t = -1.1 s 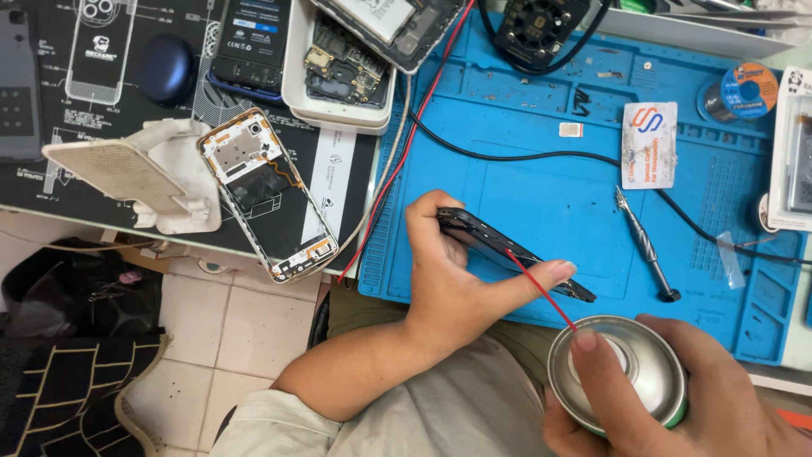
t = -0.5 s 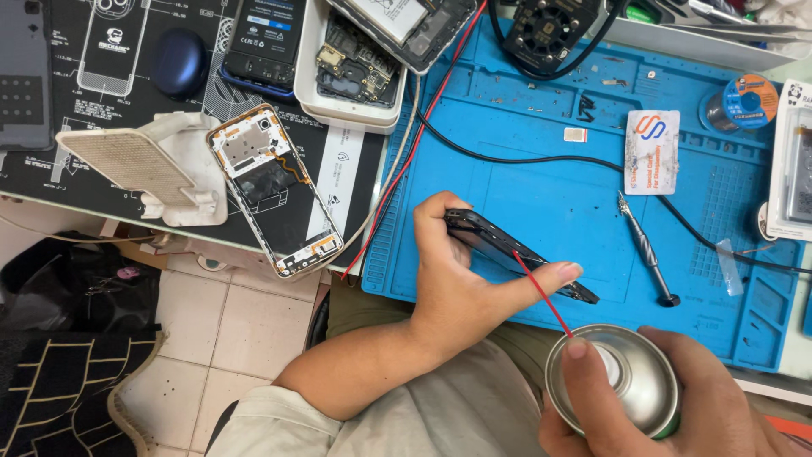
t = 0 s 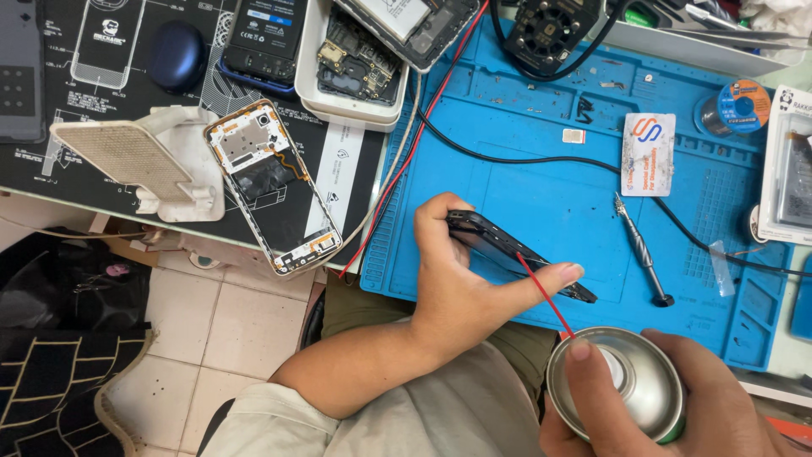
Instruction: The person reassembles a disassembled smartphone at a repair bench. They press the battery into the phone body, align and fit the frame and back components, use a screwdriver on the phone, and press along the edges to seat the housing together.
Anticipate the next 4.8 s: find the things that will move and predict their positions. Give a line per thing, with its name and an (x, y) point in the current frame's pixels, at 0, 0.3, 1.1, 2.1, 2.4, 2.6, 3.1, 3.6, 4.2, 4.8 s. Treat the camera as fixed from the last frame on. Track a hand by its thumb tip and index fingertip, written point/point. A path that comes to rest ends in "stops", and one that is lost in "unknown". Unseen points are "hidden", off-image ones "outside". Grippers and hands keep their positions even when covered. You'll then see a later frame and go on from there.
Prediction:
black smartphone with open back: (520, 255) (521, 254) (523, 253) (504, 243) (502, 238) (505, 235) (510, 232) (516, 212) (559, 219) (549, 225)
green spray can with red straw: (617, 387) (608, 391) (611, 386) (806, 373) outside outside (805, 181) stops
left hand: (566, 274)/(473, 207) (573, 271)/(476, 206) (573, 271)/(473, 206) (536, 258)/(456, 190) (525, 241)/(452, 179) (528, 236)/(455, 175) (536, 229)/(466, 175) (501, 211)/(446, 134) (540, 251)/(518, 196) (611, 337)/(601, 271)
right hand: (592, 394)/(581, 356) (570, 391)/(580, 349) (577, 388)/(609, 346) (632, 373)/(693, 321) (701, 317)/(786, 274) (707, 294)/(786, 249) (699, 290)/(803, 245) (508, 291)/(561, 207) (643, 276)/(542, 244) (654, 284)/(555, 221)

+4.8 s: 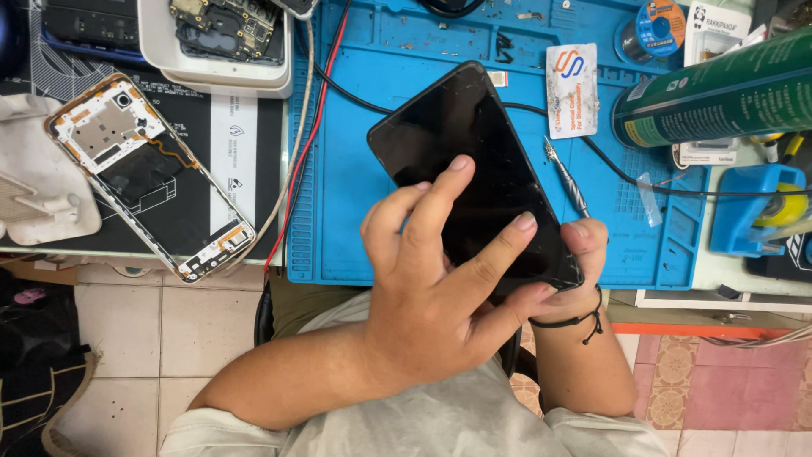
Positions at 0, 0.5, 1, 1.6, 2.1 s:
black smartphone with open back: (476, 180) (473, 183) (437, 159) (430, 184) (435, 195)
left hand: (545, 287)/(528, 223) (539, 285)/(511, 208) (434, 178)/(394, 136) (446, 188)/(409, 153) (448, 207)/(410, 158)
right hand: (583, 225)/(485, 174) (568, 233)/(486, 181) (434, 232)/(506, 163) (470, 228)/(483, 218) (475, 245)/(491, 229)

